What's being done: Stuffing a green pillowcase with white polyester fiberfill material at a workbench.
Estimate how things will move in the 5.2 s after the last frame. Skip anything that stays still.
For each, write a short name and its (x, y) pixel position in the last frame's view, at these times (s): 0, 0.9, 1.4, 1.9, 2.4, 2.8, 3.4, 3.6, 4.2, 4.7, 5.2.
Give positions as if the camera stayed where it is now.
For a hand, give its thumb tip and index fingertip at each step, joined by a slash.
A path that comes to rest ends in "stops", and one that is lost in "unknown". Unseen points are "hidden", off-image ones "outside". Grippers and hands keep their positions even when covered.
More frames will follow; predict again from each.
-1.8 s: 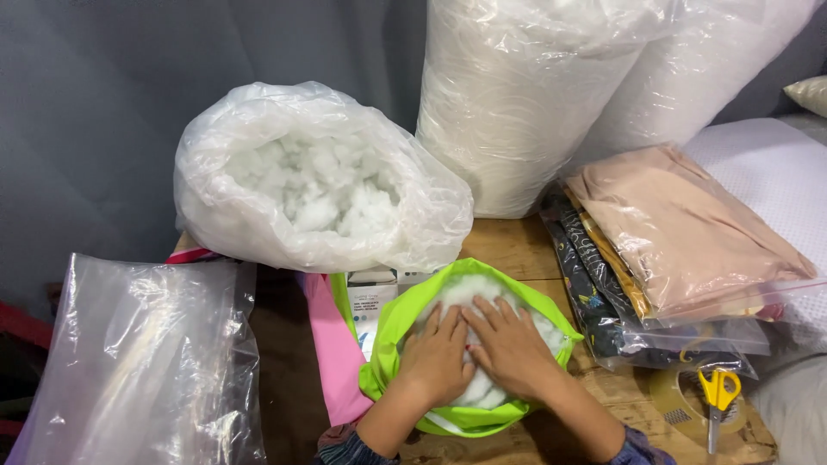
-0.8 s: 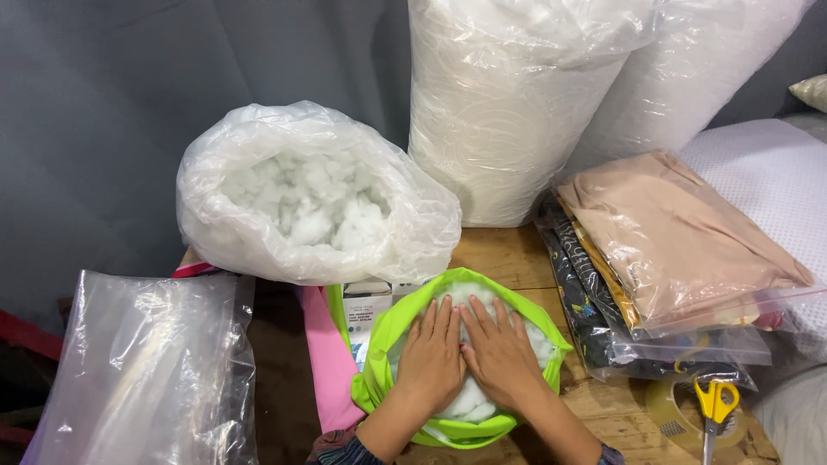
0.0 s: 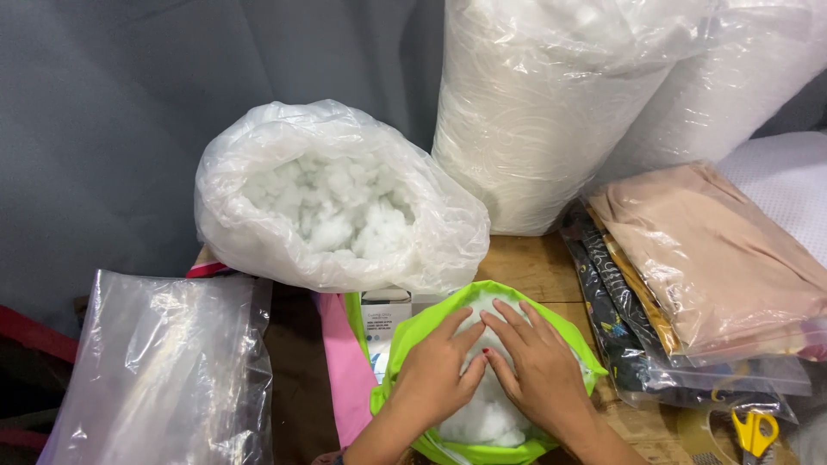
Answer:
clump of white fiberfill: hidden (350, 177) (357, 181) (378, 229) (406, 201) (465, 291) (455, 310) (456, 315) (457, 322) (438, 321) (450, 340)
left hand: (483, 358)/(484, 324) (338, 182)/(341, 177) (342, 195)/(346, 185) (374, 243)/(377, 240) (369, 207)/(378, 200) (454, 295)/(456, 266) (455, 315)/(439, 305) (462, 324)/(442, 306) (466, 331)/(447, 316) (450, 334)/(436, 316) (440, 355)/(444, 343)
right hand: (490, 353)/(484, 315) (356, 190)/(351, 175) (374, 179)/(365, 173) (386, 238)/(379, 220) (412, 216)/(403, 193) (487, 290)/(468, 273) (493, 334)/(486, 295) (487, 333)/(482, 309) (478, 350)/(476, 317) (529, 312)/(529, 304) (536, 344)/(541, 354)

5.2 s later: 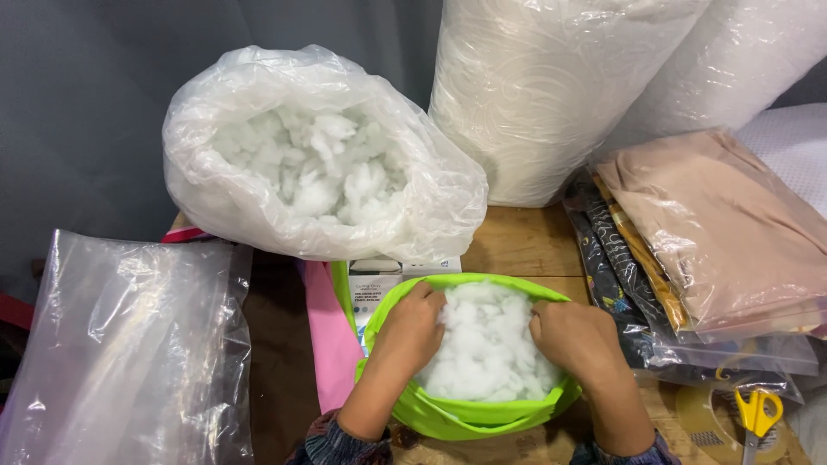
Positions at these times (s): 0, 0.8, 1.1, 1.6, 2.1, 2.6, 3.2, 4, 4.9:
clump of white fiberfill: (446, 310) (454, 306) (447, 316) (455, 337) (459, 338) (458, 329) (457, 318) (455, 305) (458, 309)
left hand: (434, 326)/(440, 313) (464, 313)/(465, 294) (457, 323)/(454, 304) (467, 345)/(468, 332) (470, 349)/(477, 335) (441, 310)/(444, 293) (458, 334)/(453, 284) (453, 314)/(448, 281) (461, 309)/(455, 295)
right hand: (538, 315)/(542, 327) (492, 323)/(489, 291) (504, 320)/(498, 306) (537, 376)/(531, 371) (558, 360)/(548, 348) (507, 350)/(517, 314) (477, 315)/(467, 292) (499, 301)/(492, 291) (455, 343)/(462, 335)

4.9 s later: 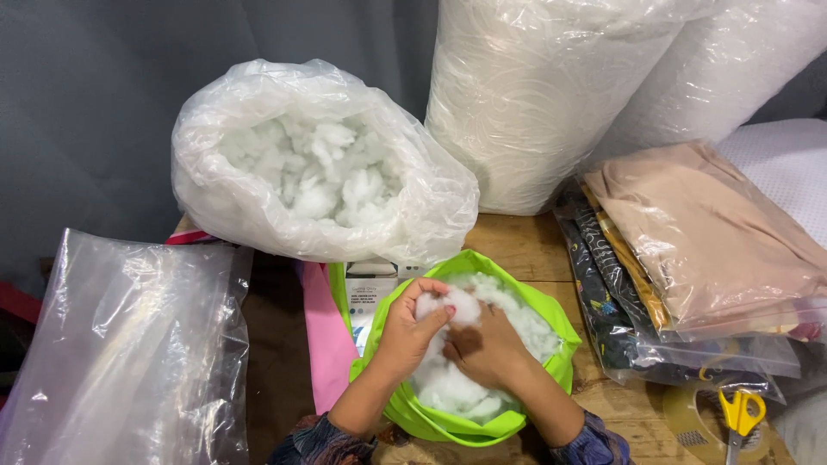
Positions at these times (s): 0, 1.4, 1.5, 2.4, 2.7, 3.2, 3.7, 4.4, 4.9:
clump of white fiberfill: (448, 307) (452, 307) (455, 309) (459, 310) (459, 313) (468, 313) (473, 306) (447, 306) (426, 305)
left hand: (451, 307)/(446, 295) (456, 316)/(448, 289) (459, 320)/(449, 290) (464, 322)/(455, 302) (463, 320)/(455, 312) (461, 315)/(454, 312) (442, 318)/(452, 309) (426, 323)/(435, 309) (429, 324)/(438, 286)
right hand: (447, 343)/(453, 335) (474, 319)/(475, 286) (479, 315)/(478, 290) (470, 330)/(470, 280) (466, 326)/(468, 313) (499, 308)/(503, 310) (518, 297)/(521, 292) (477, 312)/(488, 287) (473, 312)/(470, 281)

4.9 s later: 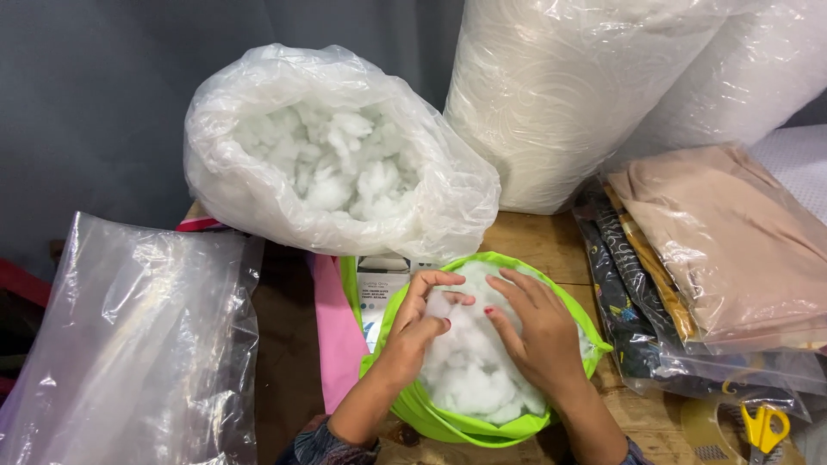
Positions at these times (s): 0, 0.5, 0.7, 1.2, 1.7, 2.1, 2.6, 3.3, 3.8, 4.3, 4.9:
clump of white fiberfill: (442, 305) (463, 309) (472, 312) (483, 313) (486, 294) hidden hidden hidden hidden hidden hidden
left hand: (444, 324)/(455, 285) (462, 325)/(467, 297) (465, 312)/(461, 295) (461, 312)/(454, 300) (427, 297)/(431, 294) (484, 348)/(470, 315) (468, 358)/(452, 332) (464, 396)/(470, 310) (461, 381)/(466, 309) (488, 322)/(487, 283) (482, 350)/(471, 309)
right hand: (489, 313)/(487, 281) (485, 322)/(482, 308) (497, 319)/(496, 307) (510, 323)/(516, 288) (541, 296)/(545, 284) (482, 335)/(472, 299) (499, 344)/(489, 305) (504, 389)/(476, 309) (516, 385)/(495, 314) (499, 318)/(491, 283) (488, 353)/(486, 312)

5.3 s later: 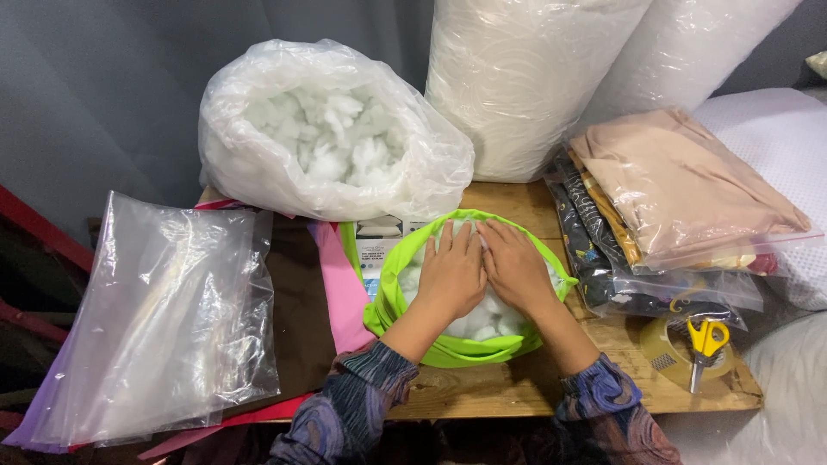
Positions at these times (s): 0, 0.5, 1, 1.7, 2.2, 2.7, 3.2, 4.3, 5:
clump of white fiberfill: hidden hidden hidden hidden hidden (341, 113) (380, 119) (393, 131) (407, 132)
left hand: (481, 270)/(477, 236) (475, 278)/(471, 252) (480, 326)/(465, 259) (466, 279)/(466, 233) (345, 152)/(316, 106) (335, 127)/(333, 107) (347, 109)/(346, 78) (365, 154)/(359, 123) (378, 154)/(364, 127)
right hand: (486, 250)/(475, 227) (480, 265)/(473, 245) (475, 289)/(469, 256) (468, 255)/(451, 213) (352, 144)/(348, 109) (342, 121)/(343, 116) (383, 103)/(385, 102) (397, 120)/(399, 103) (411, 121)/(408, 104)

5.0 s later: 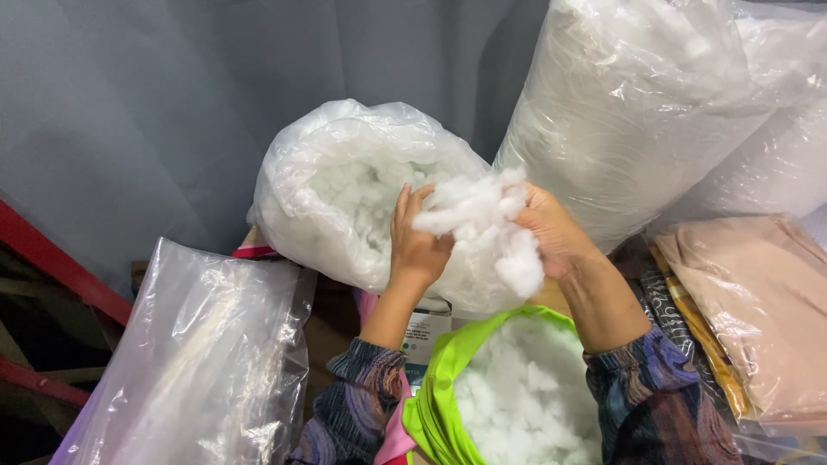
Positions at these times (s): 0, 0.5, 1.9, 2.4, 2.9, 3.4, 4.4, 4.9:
clump of white fiberfill: (485, 220) (512, 173) (510, 358) (525, 352) (523, 354) (514, 354) (514, 360) (529, 363)
left hand: (447, 236)/(435, 205) (394, 233)/(391, 214) (505, 366)/(520, 351) (498, 362)/(498, 343) (517, 379)/(504, 350) (524, 370)/(525, 333) (532, 376)/(525, 362) (516, 374)/(505, 352)
right hand: (494, 213)/(491, 191) (508, 179)/(516, 159) (541, 368)/(540, 345) (602, 346)/(605, 339) (564, 369)/(586, 352) (554, 373)/(562, 353) (556, 368)/(553, 371) (593, 360)/(590, 361)

